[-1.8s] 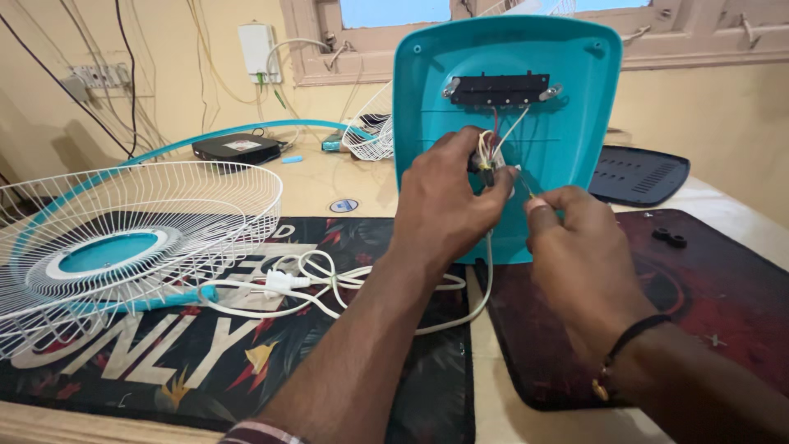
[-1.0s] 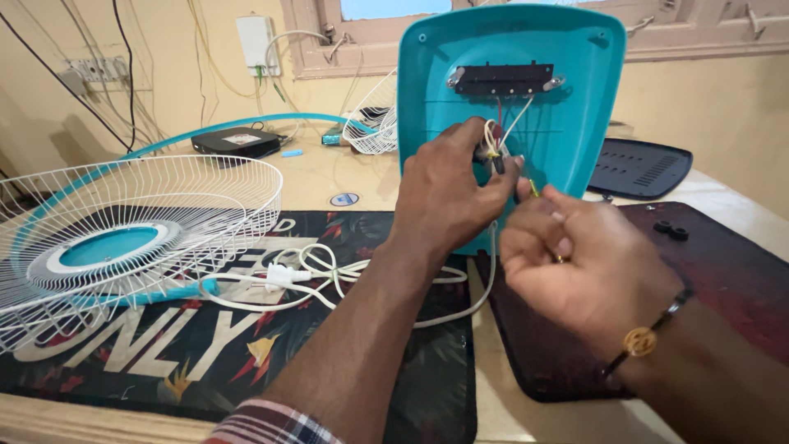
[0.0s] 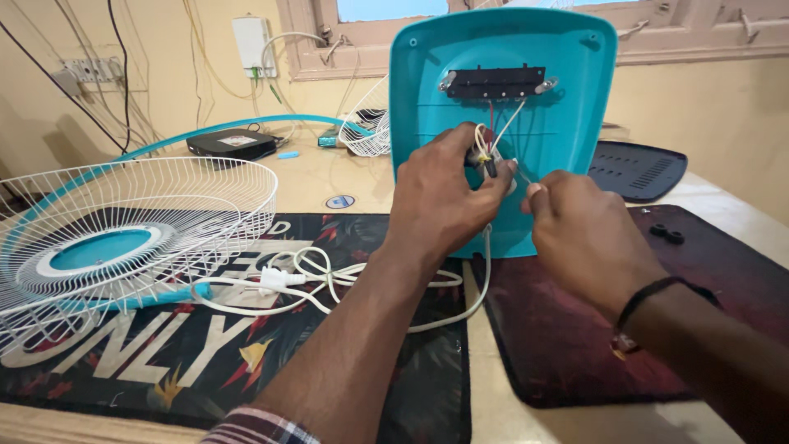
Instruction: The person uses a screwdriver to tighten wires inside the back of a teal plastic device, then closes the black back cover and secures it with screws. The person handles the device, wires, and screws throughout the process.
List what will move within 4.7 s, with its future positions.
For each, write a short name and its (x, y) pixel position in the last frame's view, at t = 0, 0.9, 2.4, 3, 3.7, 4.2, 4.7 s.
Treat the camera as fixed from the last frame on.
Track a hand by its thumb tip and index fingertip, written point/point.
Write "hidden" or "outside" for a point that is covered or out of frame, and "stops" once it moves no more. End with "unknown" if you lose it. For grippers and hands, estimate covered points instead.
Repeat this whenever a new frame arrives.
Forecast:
yellow-handled screwdriver: (530, 184) (561, 215) (542, 205) (551, 197) (558, 197) (549, 197) (548, 197)
left hand: (511, 165)/(483, 155) (510, 163)/(481, 155) (507, 165)/(478, 162) (503, 165)/(478, 158) (505, 163)/(472, 133) (506, 165)/(473, 138) (507, 168)/(474, 143)
right hand: (525, 179)/(534, 196) (543, 167)/(554, 193) (541, 182)/(535, 190) (557, 191)/(550, 187) (545, 204)/(544, 183) (548, 210)/(546, 189) (541, 202)/(535, 183)

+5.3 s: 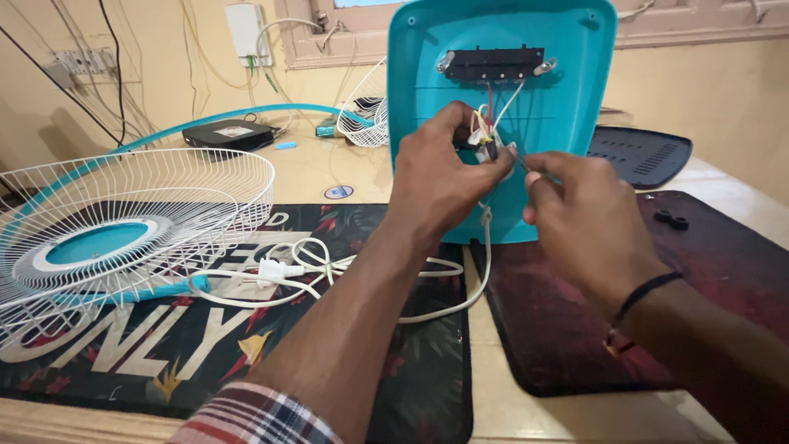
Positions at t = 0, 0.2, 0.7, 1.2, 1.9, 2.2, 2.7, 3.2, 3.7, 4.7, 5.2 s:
yellow-handled screwdriver: (528, 173) (528, 173) (534, 170) (578, 186) (568, 189) (568, 190) (563, 189) (524, 155) (534, 167) (576, 182) (571, 181)
right hand: (536, 178)/(527, 163) (538, 181)/(519, 179) (561, 185)/(562, 181) (561, 192)/(558, 162) (549, 187)/(542, 164) (543, 188)/(542, 165) (540, 186)/(541, 167) (536, 174)/(537, 167) (539, 173)/(525, 168) (561, 191)/(560, 154) (544, 185)/(542, 159)

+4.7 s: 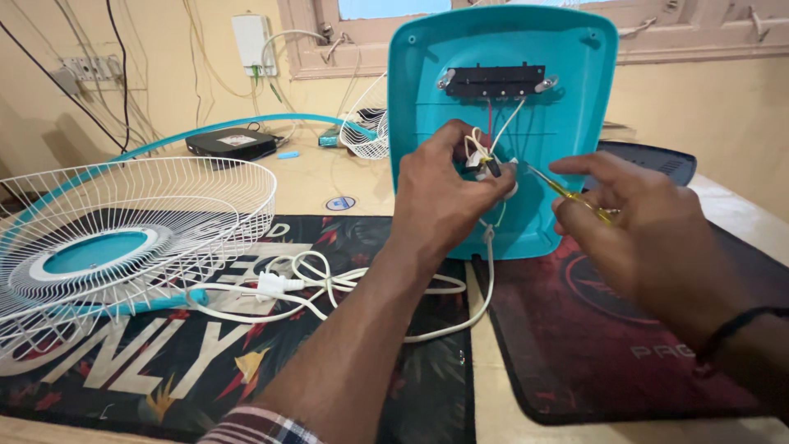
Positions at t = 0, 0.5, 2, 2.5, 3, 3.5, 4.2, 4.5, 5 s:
yellow-handled screwdriver: (577, 199) (571, 197) (566, 198) (553, 193) (541, 187) (541, 202) (567, 215) (571, 188) (567, 197)
right hand: (562, 208)/(560, 171) (545, 201)/(543, 175) (542, 203)/(539, 175) (545, 207)/(536, 178) (546, 197)/(536, 178) (546, 189)/(529, 195) (562, 188)/(553, 209) (549, 199)/(552, 165) (548, 205)/(543, 178)

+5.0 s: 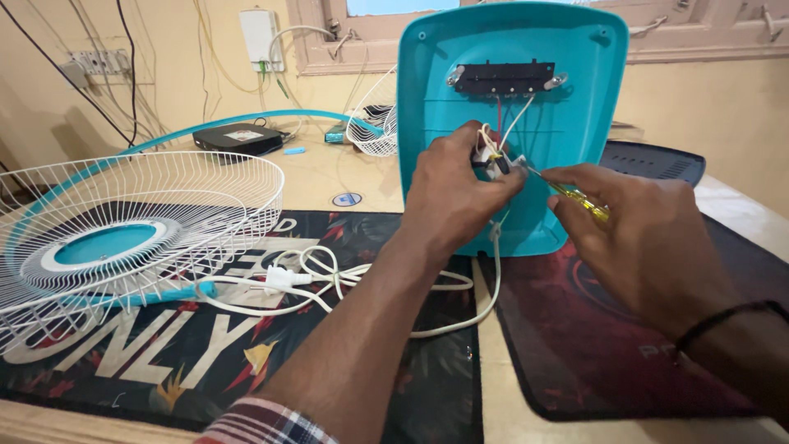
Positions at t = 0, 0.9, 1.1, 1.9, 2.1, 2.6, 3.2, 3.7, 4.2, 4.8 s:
yellow-handled screwdriver: (576, 197) (542, 174) (534, 169) (547, 191) (590, 210) (577, 194) (577, 198) (557, 189) (540, 181) (576, 201)
right hand: (557, 205)/(552, 178) (544, 178)/(539, 168) (550, 181)/(542, 171) (564, 192)/(566, 200) (578, 176)/(573, 204) (558, 205)/(549, 172) (550, 197)/(542, 170) (545, 197)/(537, 173) (554, 183)/(527, 179) (559, 170)/(566, 209)

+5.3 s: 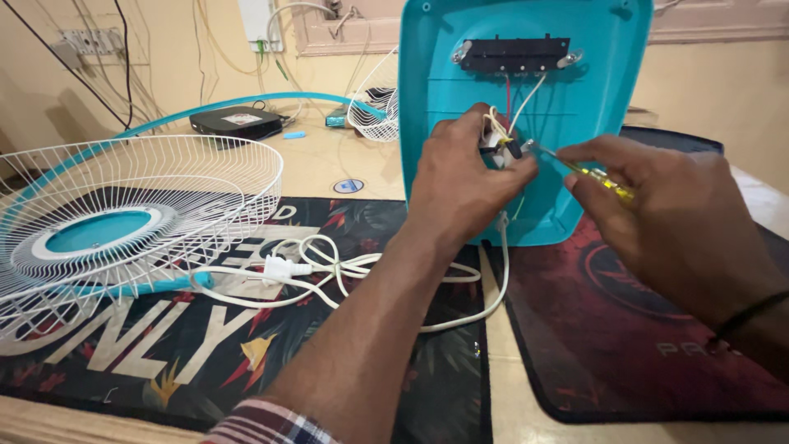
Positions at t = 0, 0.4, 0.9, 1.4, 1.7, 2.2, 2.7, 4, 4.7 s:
yellow-handled screwdriver: (595, 178) (589, 178) (571, 175) (554, 172) (557, 177) (562, 180) (606, 176) (587, 185) (556, 168)
right hand: (570, 184)/(566, 156) (569, 187)/(566, 165) (570, 174)/(565, 164) (569, 179)/(557, 184) (567, 167)/(563, 178) (582, 177)/(565, 191) (581, 186)/(578, 137) (568, 190)/(558, 158) (568, 165)/(552, 176)

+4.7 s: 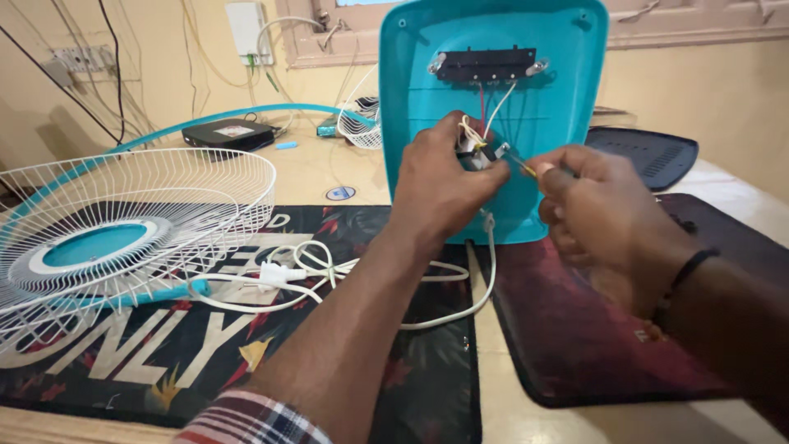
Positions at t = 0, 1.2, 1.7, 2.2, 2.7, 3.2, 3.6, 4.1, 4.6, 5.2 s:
yellow-handled screwdriver: (530, 170) (679, 134) (605, 193) (579, 219) (575, 248) (578, 251) (578, 251) (578, 251) hidden hidden
left hand: (507, 164)/(480, 145) (480, 166)/(457, 129) (455, 140)/(451, 123) (461, 141)/(446, 134) (415, 165)/(404, 139) (426, 59)/(377, 51) (431, 71)/(427, 84) (456, 71)/(385, 34) (695, 190)/(706, 149) (676, 177)/(634, 137)
right hand: (543, 167)/(530, 178) (678, 156)/(675, 150) (603, 217)/(598, 203) (576, 233)/(583, 211) (576, 228)/(582, 215) (570, 180)/(574, 157) (580, 170)/(565, 158) (688, 163)/(677, 156) (670, 177)/(666, 166) (662, 187)/(672, 187)

